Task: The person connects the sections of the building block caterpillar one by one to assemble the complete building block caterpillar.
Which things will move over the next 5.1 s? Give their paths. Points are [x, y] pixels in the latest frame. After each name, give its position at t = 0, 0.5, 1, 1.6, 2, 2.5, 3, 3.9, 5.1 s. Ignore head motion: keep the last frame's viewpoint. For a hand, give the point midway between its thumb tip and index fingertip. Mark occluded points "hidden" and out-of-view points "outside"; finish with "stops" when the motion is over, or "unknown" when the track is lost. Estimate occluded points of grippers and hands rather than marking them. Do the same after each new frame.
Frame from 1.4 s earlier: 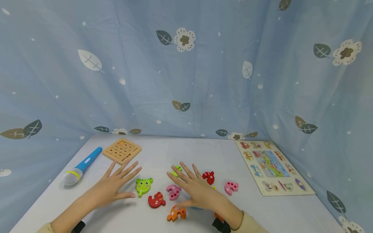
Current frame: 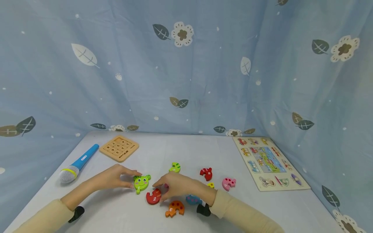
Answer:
red number 2 caterpillar block: [154, 197] [153, 198] [153, 198] [152, 198] [150, 197] [147, 194] stops
right hand: [153, 198] [152, 200] [152, 201] [151, 200] [149, 199] [145, 197] stops

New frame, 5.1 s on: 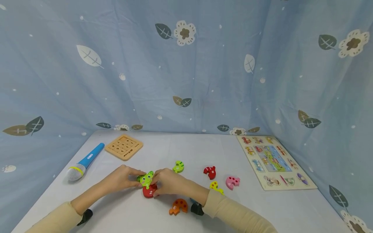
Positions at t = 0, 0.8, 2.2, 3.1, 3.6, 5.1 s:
orange spotted caterpillar block: [179, 206] [179, 206] [179, 206] [179, 206] [179, 207] [171, 196]
right hand: [149, 194] [152, 192] [175, 204] [178, 208] [177, 210] [169, 201]

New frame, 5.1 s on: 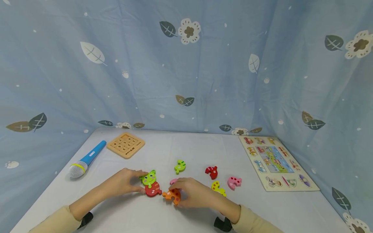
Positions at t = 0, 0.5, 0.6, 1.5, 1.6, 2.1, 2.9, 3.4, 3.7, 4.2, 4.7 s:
orange spotted caterpillar block: [173, 195] [172, 189] [172, 188] [168, 184] [167, 184] [167, 184] [165, 186] stops
right hand: [171, 201] [168, 195] [167, 195] [163, 190] [162, 190] [162, 190] [164, 190] [163, 190] [162, 191] [165, 192] [171, 193]

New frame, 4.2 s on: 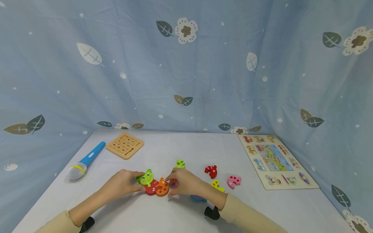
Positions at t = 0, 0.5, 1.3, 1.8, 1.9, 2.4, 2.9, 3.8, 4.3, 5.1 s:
pink spotted caterpillar block: [174, 184] [174, 184] [174, 184] [176, 185] [177, 185] [176, 184] [174, 182] [169, 178] [167, 178] [166, 181]
right hand: [164, 192] [170, 193] [175, 188] [172, 189] [172, 189] [173, 188] [171, 185] [166, 181] [164, 181] [162, 185]

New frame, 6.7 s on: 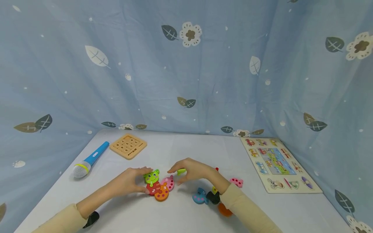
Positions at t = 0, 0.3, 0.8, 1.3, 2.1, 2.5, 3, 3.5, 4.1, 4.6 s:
green striped caterpillar block: [181, 170] [181, 170] [181, 170] [182, 166] [182, 166] [182, 167] [181, 169] [179, 173] [177, 175] [175, 177]
right hand: [171, 181] [175, 177] [179, 168] [178, 169] [177, 171] [178, 171] [177, 172] [175, 176] [174, 178] [172, 181]

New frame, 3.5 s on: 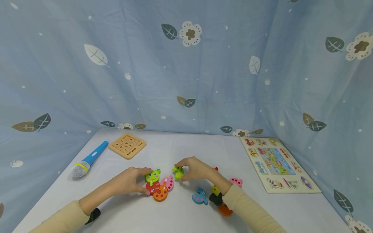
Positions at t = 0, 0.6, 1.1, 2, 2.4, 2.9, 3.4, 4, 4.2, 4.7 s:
right hand: [175, 176] [174, 178] [172, 180] [171, 183] [171, 183] [173, 181] [177, 181] [184, 187] [189, 190] [197, 197]

